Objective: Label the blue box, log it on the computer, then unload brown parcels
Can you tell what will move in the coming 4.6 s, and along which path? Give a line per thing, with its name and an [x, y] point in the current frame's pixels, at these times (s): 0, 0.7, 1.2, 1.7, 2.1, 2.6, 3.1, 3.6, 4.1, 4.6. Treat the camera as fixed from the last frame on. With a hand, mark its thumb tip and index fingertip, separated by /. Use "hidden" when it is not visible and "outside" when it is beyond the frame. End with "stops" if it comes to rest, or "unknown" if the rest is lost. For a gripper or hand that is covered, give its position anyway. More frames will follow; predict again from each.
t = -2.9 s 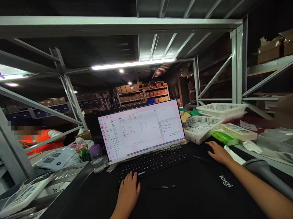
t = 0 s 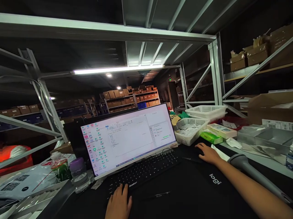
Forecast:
black computer mouse: [201, 150] [201, 147] [206, 154] stops
left hand: [125, 196]/[125, 185] [122, 196]/[124, 185] [125, 190]/[122, 185] [125, 189]/[125, 182] [125, 190]/[125, 183] [129, 181]/[129, 177] [128, 183]/[124, 177] [128, 184]/[123, 180] [125, 183]/[127, 181] [125, 185]/[127, 185]
right hand: [201, 154]/[195, 147] [199, 146]/[198, 142] [149, 174]/[143, 170] [144, 168]/[145, 169] [134, 179]/[134, 176] [136, 179]/[135, 170] [140, 176]/[137, 172] [130, 181]/[130, 176] [138, 176]/[132, 178] [136, 177]/[135, 179]

